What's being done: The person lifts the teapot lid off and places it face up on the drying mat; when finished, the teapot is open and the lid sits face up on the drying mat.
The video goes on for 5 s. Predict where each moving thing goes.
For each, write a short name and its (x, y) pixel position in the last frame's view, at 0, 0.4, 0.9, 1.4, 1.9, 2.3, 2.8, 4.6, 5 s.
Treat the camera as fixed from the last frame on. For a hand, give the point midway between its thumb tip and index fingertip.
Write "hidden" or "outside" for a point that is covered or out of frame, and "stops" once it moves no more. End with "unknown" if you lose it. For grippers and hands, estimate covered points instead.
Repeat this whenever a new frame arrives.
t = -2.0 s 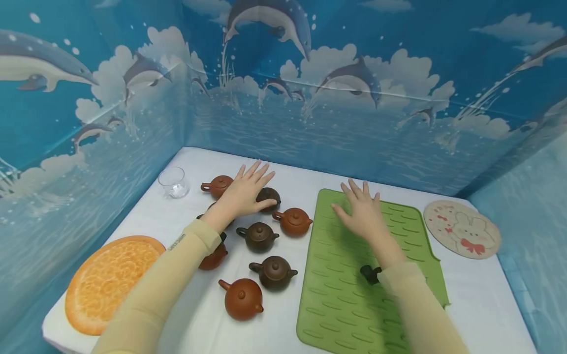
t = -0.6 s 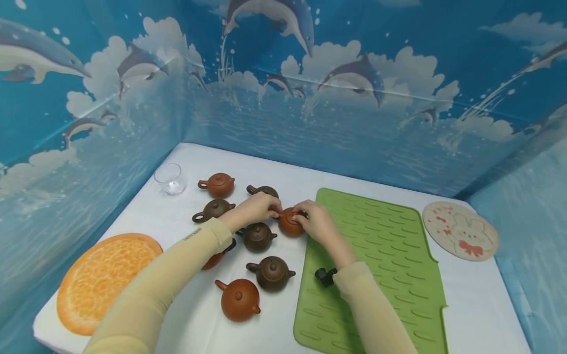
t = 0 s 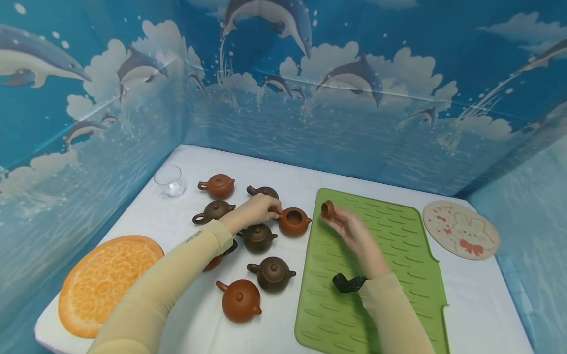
small red clay teapot lid: (328, 209) (336, 216) stops
dark brown clay teapot lid: (274, 267) (274, 267) (274, 267) (274, 267) (274, 267) (274, 267) (274, 267) (344, 254) (341, 258)
left hand: (289, 217) (289, 217) (289, 216) (288, 216) (280, 209) (266, 246) (267, 266) stops
right hand: (339, 208) (351, 210) (358, 209) (353, 210) (355, 210) (348, 214) (286, 261) (358, 246) (353, 249)

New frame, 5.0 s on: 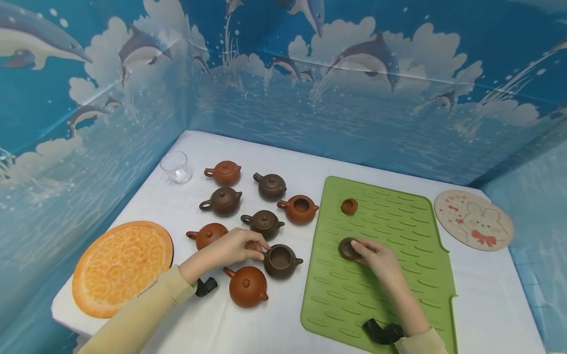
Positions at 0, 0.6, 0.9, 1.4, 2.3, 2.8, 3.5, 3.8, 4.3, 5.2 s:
wide red clay teapot lid: (247, 283) (247, 283) (247, 283) (247, 283) (245, 283) (279, 269) (353, 272) (354, 279) stops
left hand: (275, 256) (275, 255) (266, 251) (244, 269) (245, 271) (245, 273) (246, 274) (245, 274) (245, 274) (247, 239)
right hand: (361, 240) (359, 240) (361, 240) (306, 248) (251, 282) (291, 266) (365, 261) (364, 267) (360, 271) (365, 267)

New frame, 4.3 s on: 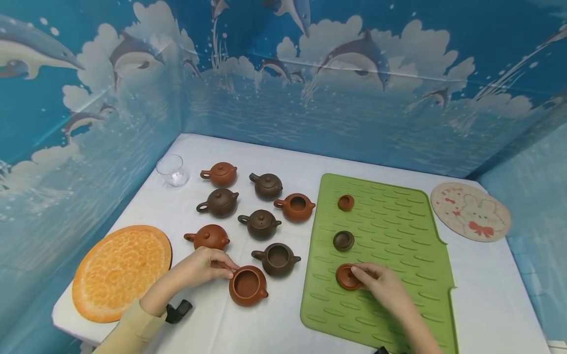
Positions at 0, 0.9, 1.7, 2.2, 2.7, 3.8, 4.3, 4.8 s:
dark brown clay teapot lid: (261, 219) (261, 219) (261, 219) (260, 219) (262, 217) (385, 209) (380, 217) (379, 219)
left hand: (245, 274) (245, 239) (258, 212) stops
right hand: (359, 267) (364, 263) (285, 212) (267, 217) (269, 217) (397, 202) (395, 211) (395, 213)

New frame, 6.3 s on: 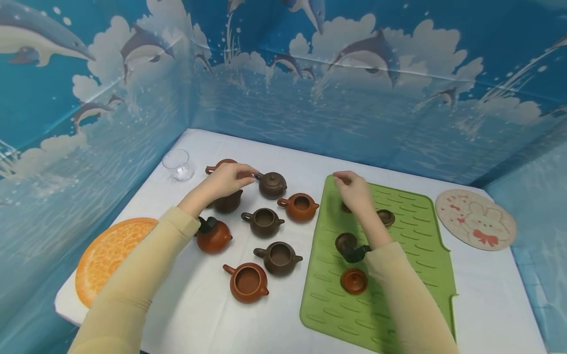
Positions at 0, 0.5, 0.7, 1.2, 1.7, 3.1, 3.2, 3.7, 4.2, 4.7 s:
dark brown clay teapot lid: (273, 180) (273, 180) (272, 180) (272, 182) (272, 181) (389, 234) (391, 239) (388, 249) stops
right hand: (343, 176) (286, 175) (279, 175) (279, 179) (281, 179) (399, 227) (400, 233) (395, 241) (398, 239) (395, 217)

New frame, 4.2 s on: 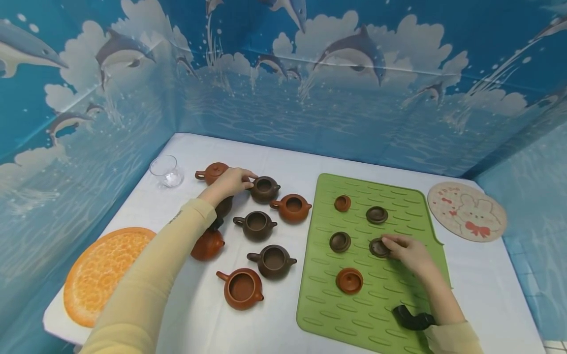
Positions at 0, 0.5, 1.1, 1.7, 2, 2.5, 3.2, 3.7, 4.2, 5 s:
wide dark brown clay teapot lid: hidden hidden (216, 198) (213, 199) (212, 199) (213, 198) (213, 187) (315, 192) (393, 251) (386, 283)
left hand: (264, 181) (249, 179) (215, 186) (207, 201) (208, 202) stops
right hand: (391, 237) (386, 215) (279, 188) (222, 191) (217, 194) (220, 194) (224, 183) (326, 189) (405, 244) (398, 274)

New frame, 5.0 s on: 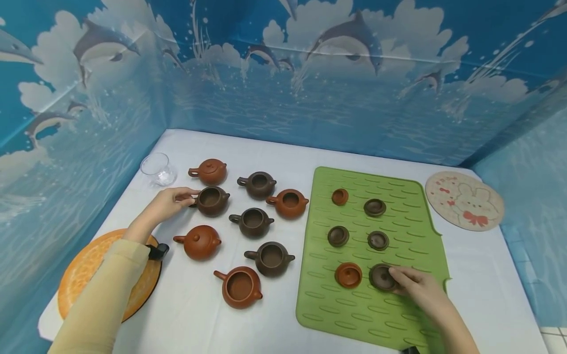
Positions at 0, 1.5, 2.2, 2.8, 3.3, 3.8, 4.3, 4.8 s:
wide red clay teapot lid: (200, 237) (200, 237) (197, 238) (195, 237) (195, 237) (247, 223) (380, 218) (400, 251)
left hand: (205, 197) (188, 229) (194, 234) stops
right hand: (396, 268) (288, 209) (206, 233) (202, 237) (206, 234) (261, 217) (393, 216) unknown

